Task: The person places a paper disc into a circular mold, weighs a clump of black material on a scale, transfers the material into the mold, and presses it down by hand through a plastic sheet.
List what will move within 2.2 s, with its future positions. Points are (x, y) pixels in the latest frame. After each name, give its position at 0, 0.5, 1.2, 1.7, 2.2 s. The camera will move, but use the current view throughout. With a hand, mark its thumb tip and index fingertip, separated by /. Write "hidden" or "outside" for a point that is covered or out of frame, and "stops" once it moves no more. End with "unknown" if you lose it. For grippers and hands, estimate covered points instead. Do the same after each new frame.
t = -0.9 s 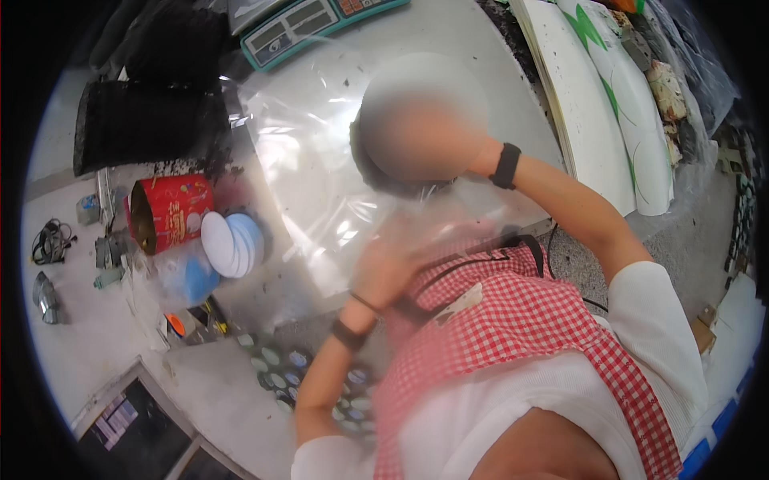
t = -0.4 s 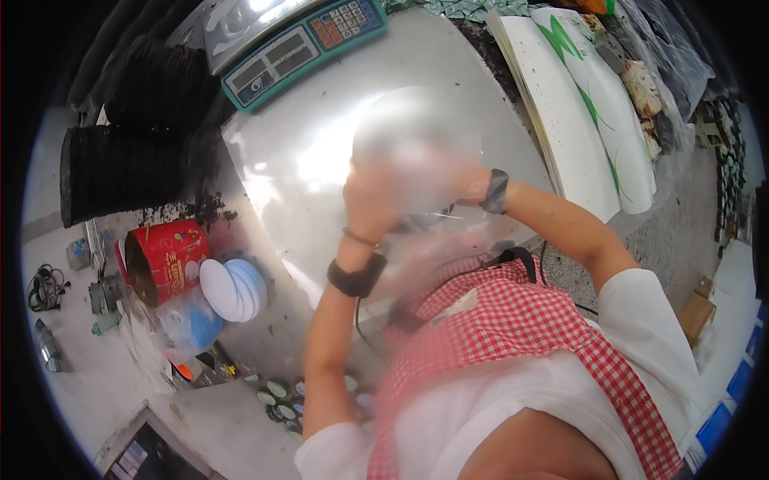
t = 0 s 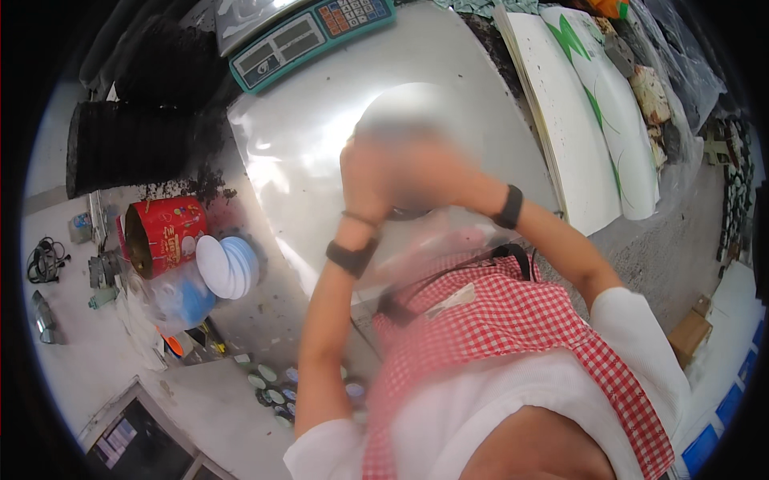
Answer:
clear plastic sheet: (402, 174) (410, 157) (405, 163) (402, 173) hidden
left hand: (396, 151)/(392, 147) (422, 167)/(424, 136) (415, 163)/(391, 125) (411, 163)/(408, 134) (406, 159)/(400, 132)
right hand: (399, 175)/(387, 148) (432, 143)/(434, 129) (437, 75)/(441, 75) (574, 52)/(573, 45) (563, 48)/(564, 48)

